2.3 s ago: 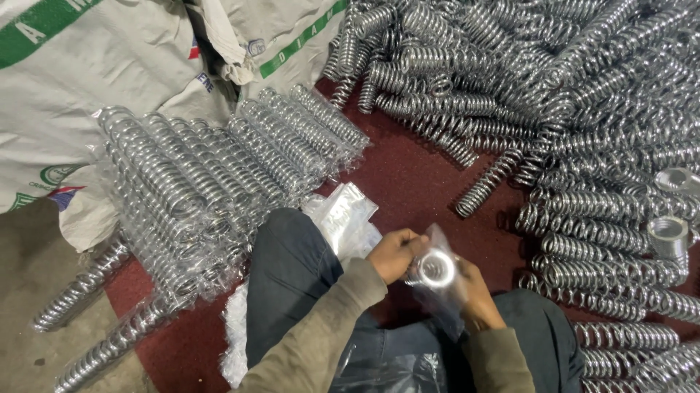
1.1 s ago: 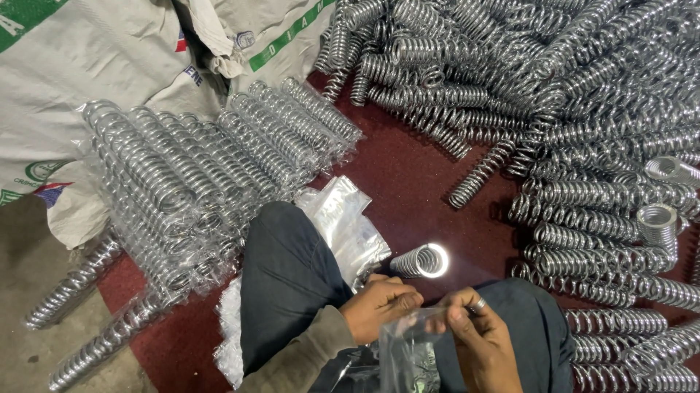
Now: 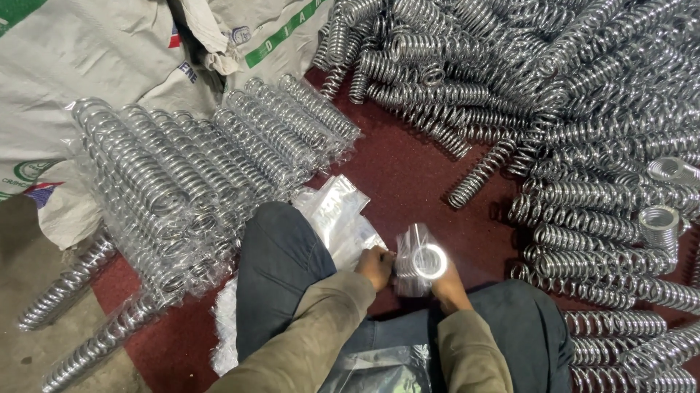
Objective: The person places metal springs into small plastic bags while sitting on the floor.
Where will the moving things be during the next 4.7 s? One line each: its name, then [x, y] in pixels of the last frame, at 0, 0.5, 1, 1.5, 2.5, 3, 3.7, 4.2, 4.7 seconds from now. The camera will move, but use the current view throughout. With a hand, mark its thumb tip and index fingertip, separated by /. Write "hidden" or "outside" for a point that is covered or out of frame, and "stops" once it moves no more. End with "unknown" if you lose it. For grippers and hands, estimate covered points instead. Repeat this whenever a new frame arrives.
chrome coil spring: [420, 267] [419, 282] [407, 260] [391, 280] [314, 108] stops
clear plastic bag: [417, 260] [425, 284] [404, 264] [390, 282] [316, 109] stops
chrome coil spring: [481, 175] [481, 175] [481, 175] [481, 175] [481, 175] [486, 174] [450, 210] [428, 240] [440, 243]
clear plastic bag: [383, 370] [383, 370] [383, 370] [383, 370] hidden hidden [403, 360] [339, 332] [310, 255]
left hand: [391, 250]/[387, 260] [410, 299]/[412, 262] [413, 316]/[396, 256] [453, 313]/[453, 313] [340, 146]/[334, 120] [402, 316]/[418, 298] [411, 360]/[402, 354] [378, 275]/[371, 267] [227, 187]/[217, 185]
right hand: [425, 268]/[421, 268] [418, 288]/[420, 273] [423, 285]/[416, 274] [450, 311]/[473, 275] [445, 214]/[470, 194] [437, 206]/[473, 195] [419, 248]/[425, 225] [405, 245]/[422, 224] [389, 342]/[398, 338]

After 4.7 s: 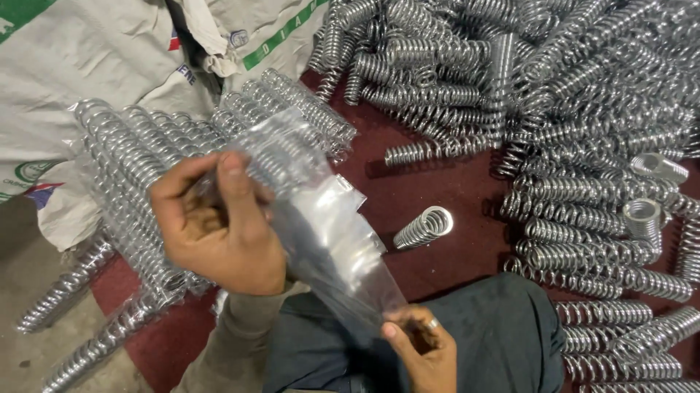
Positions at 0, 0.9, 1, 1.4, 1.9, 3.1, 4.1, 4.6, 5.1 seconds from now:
clear plastic bag: [315, 224] [367, 269] [366, 280] [376, 296] [372, 316] [367, 286] [375, 308] [431, 298] [446, 260]
left hand: [232, 169]/[222, 167] [409, 309]/[403, 326] [407, 315]/[403, 302] [440, 308]/[444, 298] [426, 294]/[431, 280] [425, 232]/[424, 234] [414, 238]/[410, 238] [422, 240]/[421, 243] [418, 216]/[422, 220]
right hand: [388, 325]/[397, 321] [462, 282]/[451, 291] [460, 283]/[448, 290] [443, 289]/[433, 289] [456, 289]/[443, 299] [455, 237]/[454, 243] [447, 233]/[447, 240] [452, 232]/[452, 236] [455, 228]/[445, 226]

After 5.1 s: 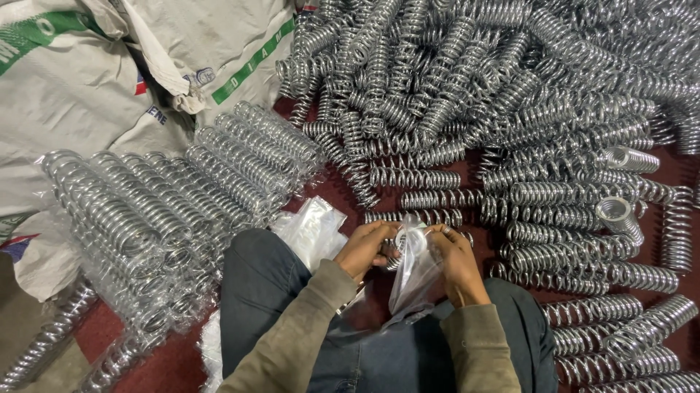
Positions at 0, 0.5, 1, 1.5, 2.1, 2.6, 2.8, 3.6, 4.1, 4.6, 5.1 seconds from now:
chrome coil spring: [405, 245] [406, 250] [406, 246] [406, 251] [345, 262] [363, 290] [371, 290] [372, 283] [228, 160] stops
clear plastic bag: [410, 278] [428, 254] [410, 240] [408, 246] [348, 261] [368, 296] [375, 296] [374, 286] [230, 162] stops
chrome coil spring: [419, 242] [419, 242] [419, 242] [419, 242] [419, 242] [419, 242] [419, 242] [419, 242] [419, 242] [423, 244] [383, 256]
clear plastic bag: hidden hidden hidden hidden hidden hidden hidden hidden [371, 312] [371, 312] [389, 314]
left hand: [394, 232]/[398, 236] [389, 238]/[393, 239] [380, 248]/[381, 255] [376, 257]/[377, 258] [374, 278]/[351, 277] [378, 305]/[372, 262] [404, 304]/[399, 271] [383, 264]/[379, 263] [272, 191]/[263, 174] [311, 261]/[306, 256] [368, 302]/[367, 294]
right hand: [431, 242]/[421, 240] [431, 247]/[422, 240] [414, 262]/[413, 258] [417, 269]/[414, 271] [376, 318]/[381, 269] [387, 284]/[378, 281] [401, 287]/[394, 284] [397, 312]/[397, 279] [426, 340]/[425, 324] [450, 239]/[476, 239] [396, 260]/[411, 260]

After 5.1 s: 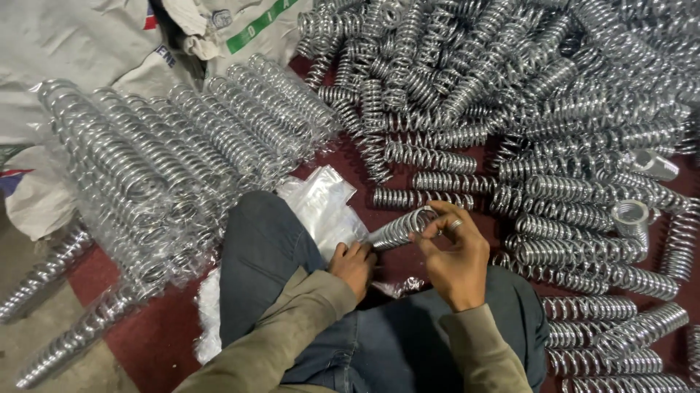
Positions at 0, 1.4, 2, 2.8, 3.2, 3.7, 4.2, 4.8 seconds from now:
chrome coil spring: [402, 228] [398, 235] [410, 230] [406, 237] [401, 241] [395, 253] [410, 294] [293, 101]
clear plastic bag: [396, 287] [375, 333] [403, 264] [432, 233] [415, 232] [397, 250] [410, 296] [295, 103]
left hand: [372, 274]/[372, 266] [400, 301]/[404, 297] [403, 227]/[402, 232] [385, 224]/[381, 235] [369, 250]/[385, 227] [397, 282]/[385, 248] [430, 295]/[427, 291] [315, 147]/[331, 135]
right hand: [413, 234]/[428, 236] [428, 298]/[434, 296] [432, 235]/[432, 241] [404, 253]/[407, 246] [407, 255]/[415, 232] [378, 287]/[405, 255] [421, 293]/[423, 291] [421, 287]/[429, 275]

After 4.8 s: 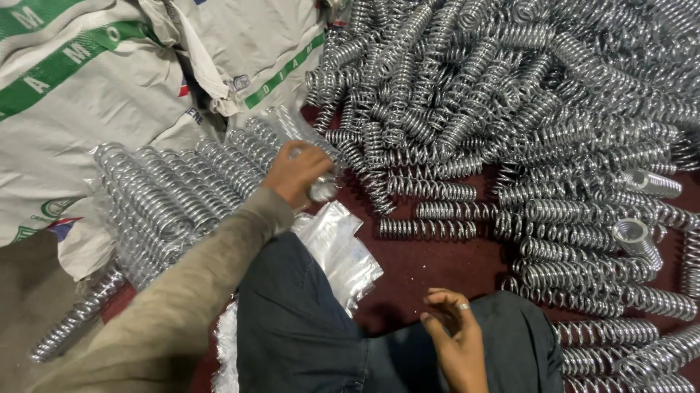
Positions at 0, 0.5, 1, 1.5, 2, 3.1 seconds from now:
chrome coil spring: [427, 229] [431, 229] [403, 261] [398, 254] [398, 254] [408, 258]
clear plastic bag: hidden hidden hidden [357, 281] [374, 351] [408, 250]
left hand: [323, 186]/[335, 175] [325, 221]/[320, 209] [309, 237]/[313, 223] [368, 253]/[359, 246] [391, 311]/[393, 308] [383, 258]/[381, 263]
right hand: [426, 314]/[432, 301] [457, 233]/[479, 237] [401, 275]/[415, 268] [377, 257]/[389, 241] [401, 300]/[409, 303] [406, 261]/[407, 260]

